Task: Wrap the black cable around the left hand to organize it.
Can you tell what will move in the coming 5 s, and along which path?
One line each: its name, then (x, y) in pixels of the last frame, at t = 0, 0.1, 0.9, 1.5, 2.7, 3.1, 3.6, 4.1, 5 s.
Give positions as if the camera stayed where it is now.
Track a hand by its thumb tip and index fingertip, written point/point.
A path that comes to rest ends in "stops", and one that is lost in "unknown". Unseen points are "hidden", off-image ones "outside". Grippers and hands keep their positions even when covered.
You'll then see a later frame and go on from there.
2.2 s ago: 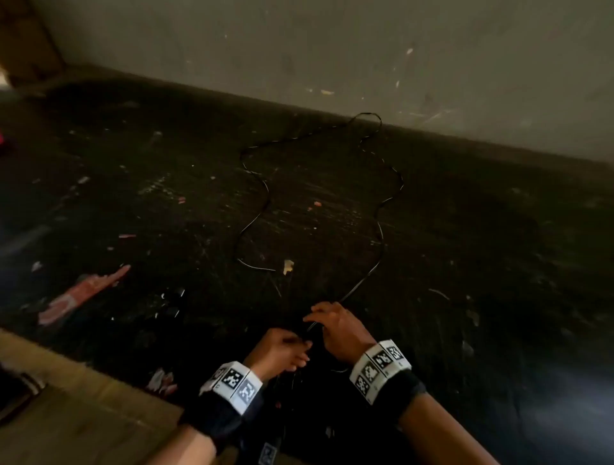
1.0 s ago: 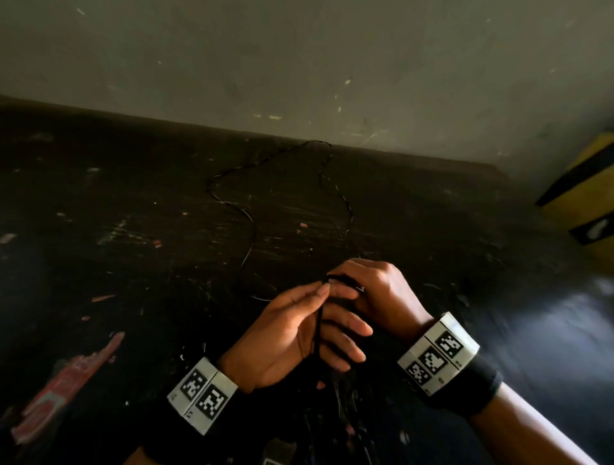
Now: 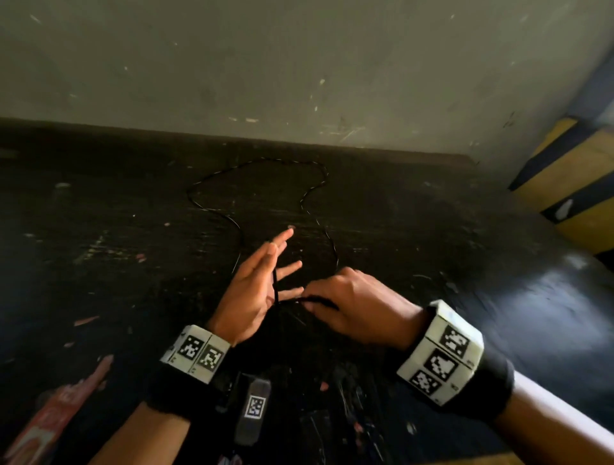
black cable: (278, 292) (273, 292) (284, 315) (249, 259) (294, 308) (283, 278) (260, 257) (257, 281) (278, 293)
left hand: (275, 243)/(293, 227) (265, 241)/(279, 225) (283, 305)/(317, 296) (238, 208)/(269, 184) (297, 293)/(324, 275) (284, 245)/(321, 225) (255, 209)/(264, 189) (257, 243)/(265, 221) (279, 259)/(315, 245)
right hand: (304, 302)/(297, 301) (304, 316)/(296, 310) (310, 264)/(331, 259) (277, 299)/(276, 306) (324, 238)/(335, 232) (312, 247)/(327, 270) (283, 320)/(282, 319) (284, 342)/(254, 331) (306, 239)/(317, 249)

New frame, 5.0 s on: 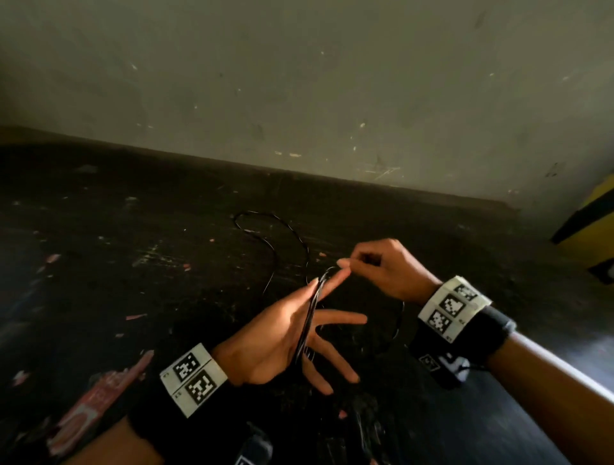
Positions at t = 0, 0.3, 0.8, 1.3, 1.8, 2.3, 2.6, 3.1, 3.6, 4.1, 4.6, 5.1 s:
black cable: (313, 307) (303, 273) (288, 263) (286, 285) (314, 306) (318, 289) (308, 255) (306, 246) (321, 299) (309, 266) (324, 285) (320, 302)
left hand: (318, 275)/(350, 267) (304, 227)/(329, 214) (274, 212)/(276, 198) (284, 234)/(283, 217) (331, 270)/(337, 251) (330, 256)/(360, 253) (314, 209)/(347, 199) (297, 199)/(300, 185) (330, 253)/(328, 235) (301, 221)/(304, 222) (329, 245)/(344, 231) (333, 261)/(359, 257)
right hand: (341, 262)/(350, 273) (323, 295)/(315, 302) (292, 330)/(280, 311) (299, 312)/(297, 328) (341, 282)/(347, 282) (348, 240)/(367, 239) (338, 240)/(342, 251) (309, 312)/(308, 308) (355, 325)/(347, 322) (331, 304)/(323, 306) (350, 249)/(362, 244) (353, 239)/(363, 241)

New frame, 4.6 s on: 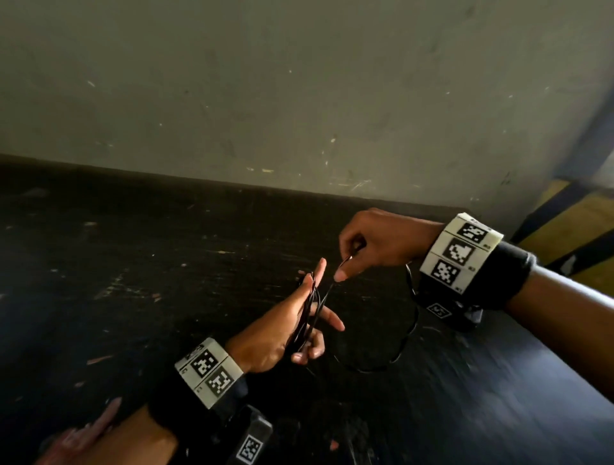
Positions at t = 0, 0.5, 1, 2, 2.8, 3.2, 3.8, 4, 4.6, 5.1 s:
black cable: (309, 314) (307, 334) (299, 285) (315, 322) (308, 238) (297, 256) (318, 317) (315, 296) (298, 221) (297, 294)
left hand: (313, 272)/(326, 256) (318, 290)/(343, 282) (307, 240)/(343, 232) (328, 286)/(341, 267) (308, 191)/(330, 179) (297, 217)/(301, 202) (334, 275)/(370, 284) (332, 253)/(361, 239) (289, 175)/(306, 161) (305, 258)/(314, 245)
right hand: (334, 276)/(346, 268) (336, 265)/(346, 266) (328, 273)/(329, 288) (350, 309)/(365, 301) (321, 276)/(313, 278) (317, 308)/(318, 313) (359, 237)/(378, 223) (346, 230)/(370, 229) (293, 280)/(294, 294) (312, 324)/(313, 327)

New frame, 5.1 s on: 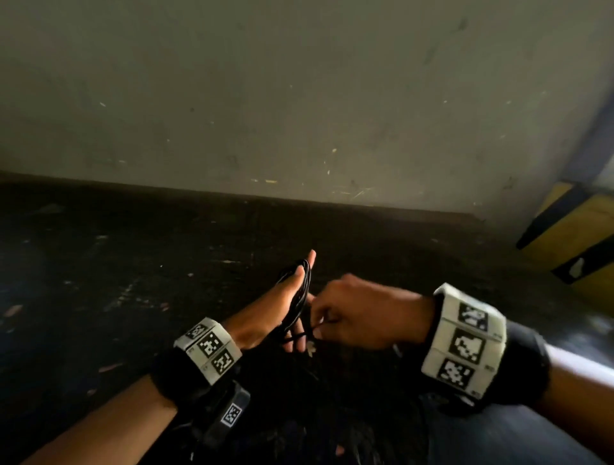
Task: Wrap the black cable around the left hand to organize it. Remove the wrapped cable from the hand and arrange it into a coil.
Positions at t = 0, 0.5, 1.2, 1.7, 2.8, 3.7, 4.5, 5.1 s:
black cable: (298, 299) (302, 326) (295, 253) (315, 313) (198, 387) (144, 456) (286, 389) (378, 353)
black cable tie: hidden hidden hidden hidden hidden hidden (299, 353) (388, 311)
left hand: (305, 265)/(315, 252) (311, 287)/(340, 270) (292, 212)/(303, 199) (323, 276)/(351, 277) (202, 331)/(199, 374) (122, 407)/(129, 403) (293, 351)/(286, 376) (370, 313)/(376, 330)
right hand: (312, 328)/(313, 331) (333, 248)/(337, 252) (288, 328)/(280, 321) (323, 318)/(344, 313) (193, 356)/(215, 362) (211, 418)/(209, 407) (298, 356)/(292, 360) (394, 318)/(391, 308)

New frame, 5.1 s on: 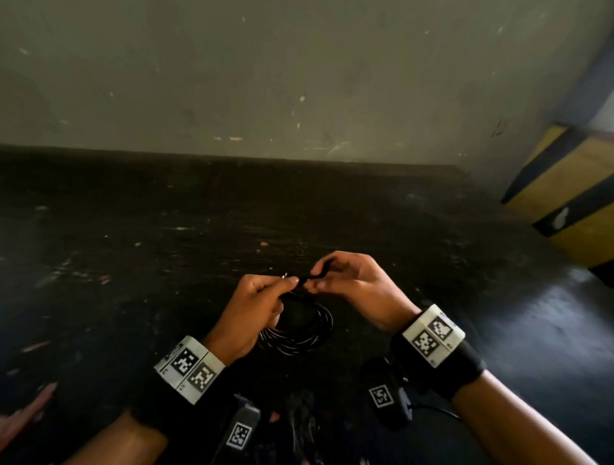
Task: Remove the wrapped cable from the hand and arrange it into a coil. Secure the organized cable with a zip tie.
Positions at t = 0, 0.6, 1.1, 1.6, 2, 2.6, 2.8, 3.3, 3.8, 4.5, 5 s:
black cable: (296, 323) (279, 282) (292, 289) (300, 288) (308, 291) (305, 296) (302, 301) (289, 281) (205, 319) (13, 414) (53, 441)
black cable tie: (311, 277) (294, 282) (290, 251) (303, 236) (310, 241) (313, 251) (312, 255) (322, 248) (219, 322) (53, 442) outside
left hand: (294, 279)/(294, 298) (279, 241)/(278, 268) (284, 247)/(285, 252) (295, 243)/(297, 258) (300, 248)/(312, 258) (300, 256)/(306, 272) (297, 256)/(301, 275) (265, 274)/(275, 271) (183, 299)/(196, 300) outside (43, 361)/(63, 376)
right hand: (317, 285)/(313, 273) (299, 277)/(300, 268) (301, 273)/(304, 271) (309, 272)/(301, 263) (314, 258)/(312, 252) (311, 259)/(314, 237) (310, 263)/(305, 247) (320, 251)/(319, 244) (207, 302)/(207, 303) (114, 426)/(119, 417) (125, 381)/(124, 382)

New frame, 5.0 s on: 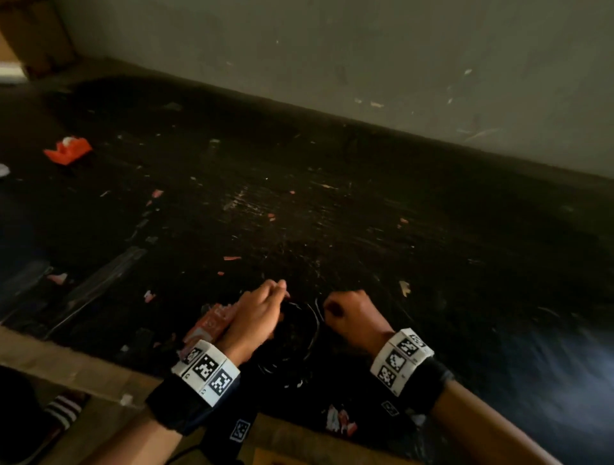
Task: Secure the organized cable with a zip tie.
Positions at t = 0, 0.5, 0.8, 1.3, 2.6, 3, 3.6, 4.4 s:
black cable: (287, 340) (384, 325) (444, 312) (466, 305) (476, 307) (480, 300) (482, 310) (498, 313)
black cable tie: (293, 381) (371, 357) (447, 352) (461, 342) (489, 350) (486, 344) (485, 353) (477, 352)
black cable tie: hidden (401, 283) (456, 259) (476, 263) (503, 282) (499, 270) (493, 254) (519, 267)
left hand: (283, 278)/(289, 293) (393, 278)/(395, 296) (443, 264)/(455, 279) (481, 257)/(482, 276) (456, 249)/(464, 248) (471, 250)/(476, 268) (491, 256)/(497, 278) (497, 268)/(505, 287)
right hand: (326, 313)/(322, 312) (404, 288)/(400, 289) (459, 266)/(457, 250) (481, 270)/(475, 256) (504, 292)/(505, 283) (499, 286)/(499, 276) (494, 287)/(484, 274) (512, 275)/(522, 261)

